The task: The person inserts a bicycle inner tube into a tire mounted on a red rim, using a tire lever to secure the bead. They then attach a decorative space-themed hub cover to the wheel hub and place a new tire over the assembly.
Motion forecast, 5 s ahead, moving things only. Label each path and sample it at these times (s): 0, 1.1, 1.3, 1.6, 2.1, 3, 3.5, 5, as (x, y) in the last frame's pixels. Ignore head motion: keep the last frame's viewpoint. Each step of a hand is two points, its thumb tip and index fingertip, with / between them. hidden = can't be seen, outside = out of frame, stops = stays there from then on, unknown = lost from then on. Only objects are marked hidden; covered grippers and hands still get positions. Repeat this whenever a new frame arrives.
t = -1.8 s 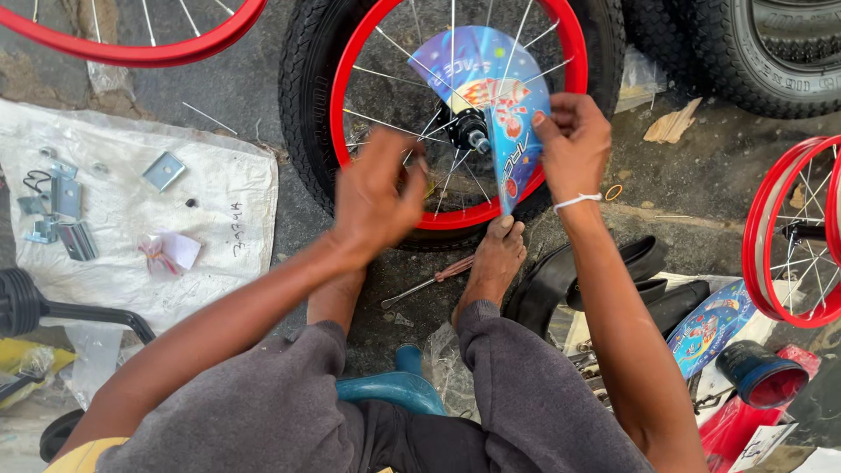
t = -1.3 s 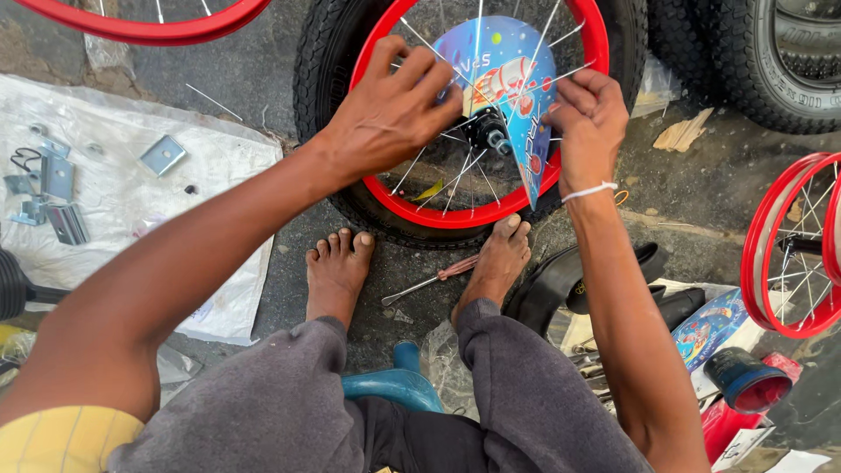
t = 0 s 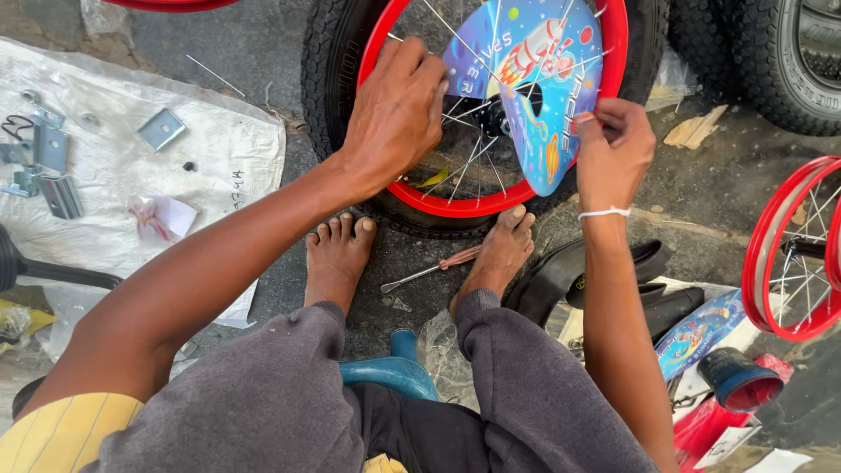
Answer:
blue space-themed hub cover: (532, 79) (514, 73) (512, 75) (518, 73) (509, 76) (493, 79) (489, 92) (493, 105)
left hand: (442, 87)/(441, 72) (453, 126)/(442, 80) (449, 128)/(448, 85) (463, 130)/(444, 85) (436, 166)/(435, 148) (422, 129)/(422, 128) (426, 160)/(425, 162) (466, 191)/(455, 162)
right hand: (579, 113)/(591, 98) (569, 98)/(588, 73) (568, 99)/(587, 77) (566, 111)/(586, 88) (573, 77)/(592, 49) (557, 94)/(609, 44) (561, 131)/(575, 111) (514, 172)/(556, 149)

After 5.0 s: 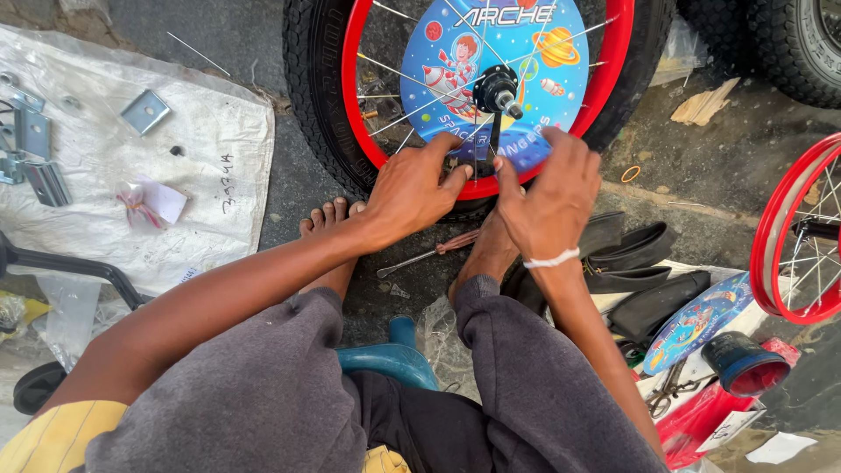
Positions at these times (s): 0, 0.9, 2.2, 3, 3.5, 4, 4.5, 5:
blue space-themed hub cover: (495, 81) (498, 75) (502, 67) (504, 65) outside hidden hidden hidden
red wheel with fitted black tire: (484, 72) (484, 72) (484, 72) (493, 50) outside hidden hidden hidden
black tire with yellow label: (799, 50) (799, 50) (799, 50) (799, 50) (799, 50) (799, 50) (799, 50) outside
left hand: (467, 173)/(456, 143) (415, 143)/(415, 129) (482, 187)/(501, 156) (372, 98)/(354, 64) (214, 93)/(212, 70) (321, 227)/(321, 212) (227, 156)/(212, 147) outside
right hand: (516, 154)/(561, 128) (547, 121)/(554, 115) (573, 82)/(585, 75) (579, 174)/(590, 166) (611, 225)/(617, 223) (573, 232)/(582, 223) (675, 200)/(712, 193) (776, 72)/outside

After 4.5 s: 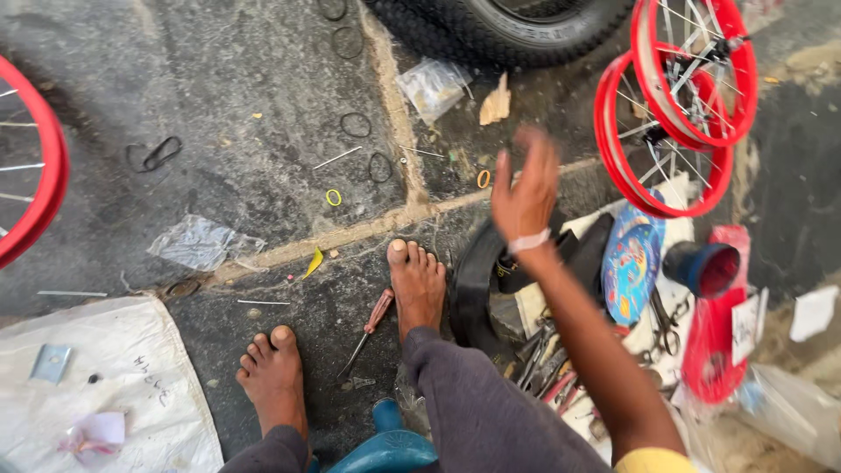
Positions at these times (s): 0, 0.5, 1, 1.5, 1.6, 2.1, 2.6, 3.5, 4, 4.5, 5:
red spoked rim with sprocket: (20, 158) outside outside hidden hidden hidden hidden outside stops
red spoked rim: (696, 63) (696, 63) (696, 63) (696, 63) (696, 63) (696, 63) (661, 41) (296, 160) (216, 185) stops
black tire with yellow label: (526, 20) outside (506, 154) (467, 135) (393, 114) (264, 150) (68, 173) (3, 175) (166, 211) (398, 141) (396, 153)
left hand: (144, 347)/(133, 346) outside outside (125, 208)/(138, 207) (109, 193)/(139, 182) (146, 252)/(145, 210) (254, 323)/(246, 309) (275, 328)/(269, 316) (284, 302)/(259, 278) (422, 279)/(410, 87) (412, 301)/(397, 112)
right hand: (501, 154)/(522, 131) (492, 21)/outside (450, 131)/(476, 37) (425, 252)/(452, 163) (378, 276)/(392, 166) (477, 165)/(483, 150) (642, 75)/(658, 67) (344, 274)/(342, 254) (458, 88)/(456, 71) (481, 189)/(463, 196) (443, 195)/(448, 191)

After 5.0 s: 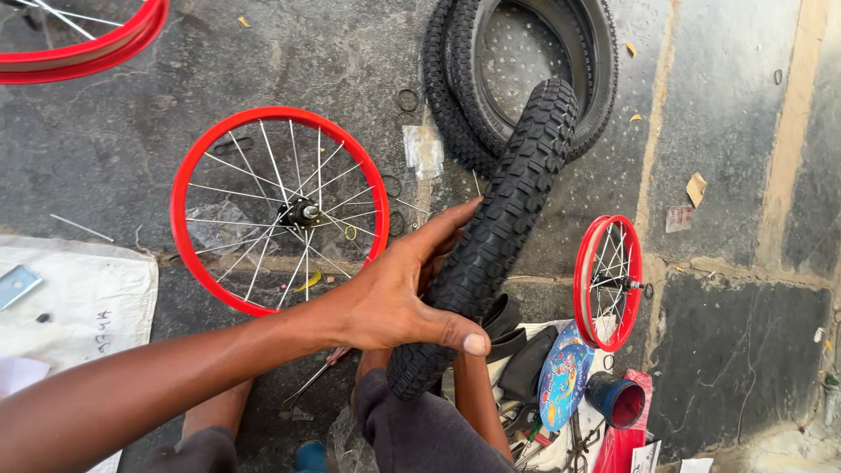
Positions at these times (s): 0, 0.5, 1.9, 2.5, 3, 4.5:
red spoked rim: (281, 213) (281, 213) (281, 213) (281, 213) (281, 213) (304, 228)
black tire with yellow label: (489, 236) (339, 188) (268, 199) (256, 200) (265, 199) (302, 212)
black knobby tire: (532, 63) (532, 63) (592, 78) (664, 85) (703, 58) (561, 101)
left hand: (476, 347)/(477, 207) (245, 178)/(141, 83) (221, 150)/(168, 98) (336, 279)/(351, 259) (196, 141)/(149, 74) (228, 184)/(173, 115)
right hand: (447, 279)/(449, 277) (441, 207)/(521, 170) (585, 105)/(592, 77) (670, 109)/(660, 88) (610, 99)/(660, 80) (392, 214)/(437, 171)

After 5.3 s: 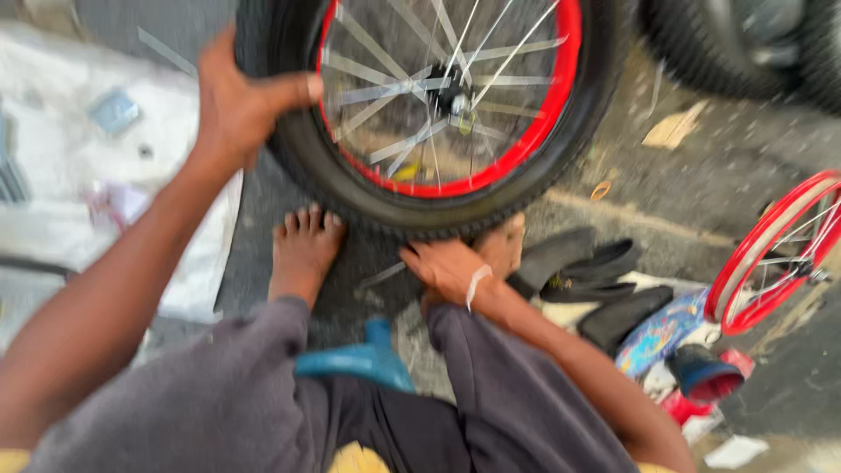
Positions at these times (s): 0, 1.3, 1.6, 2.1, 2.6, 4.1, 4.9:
red spoked rim: (449, 79) (469, 86) (461, 97) (462, 90) (472, 103) (467, 115) (461, 109)
black tire with yellow label: (436, 79) (468, 77) (462, 89) (459, 87) (469, 100) (466, 104) (459, 98)
red-handled flat screwdriver: (394, 269) (391, 156) (374, 169) (320, 225) (427, 195) (378, 246) (443, 205)
left hand: (318, 82)/(293, 24) (349, 77)/(299, 37) (338, 92)/(303, 44) (333, 81)/(282, 35) (353, 153)/(338, 134) (351, 169)/(338, 144) (333, 187)/(347, 156)
right hand: (421, 273)/(402, 248) (406, 172)/(401, 165) (387, 180)/(388, 179) (327, 268)/(343, 247) (450, 211)/(444, 202) (385, 274)/(395, 264) (466, 236)/(462, 209)

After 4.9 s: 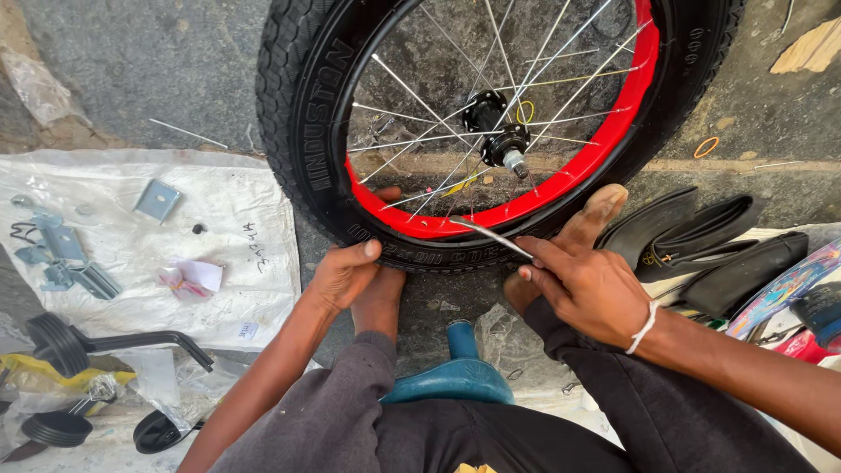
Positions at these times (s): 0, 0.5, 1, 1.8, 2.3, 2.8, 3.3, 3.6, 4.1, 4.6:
red spoked rim: (499, 112) (499, 119) (505, 126) (499, 123) (525, 131) (491, 116) (512, 105) (511, 102) (502, 88) (511, 97)
black tire with yellow label: (497, 105) (494, 111) (502, 117) (494, 119) (518, 123) (483, 118) (509, 103) (508, 102) (494, 93) (503, 94)
red-handled flat screwdriver: (497, 238) (504, 239) (501, 229) (487, 229) (472, 274) (439, 300) (475, 212) (450, 232) (435, 274) (525, 216)
left hand: (376, 246)/(382, 192) (349, 262)/(391, 193) (403, 266)/(383, 205) (409, 272)/(392, 207) (410, 255)/(405, 234) (369, 222)/(375, 180) (378, 204)/(371, 175) (379, 196)/(375, 167) (378, 187)/(373, 153) (376, 195)/(367, 165)
right hand: (528, 276)/(519, 241) (532, 276)/(525, 238) (536, 261)/(517, 223) (522, 241)/(516, 228) (480, 304)/(487, 302) (474, 322)/(467, 300) (527, 230)/(496, 187) (476, 261)/(488, 254) (476, 298)/(467, 278) (569, 241)/(592, 226)

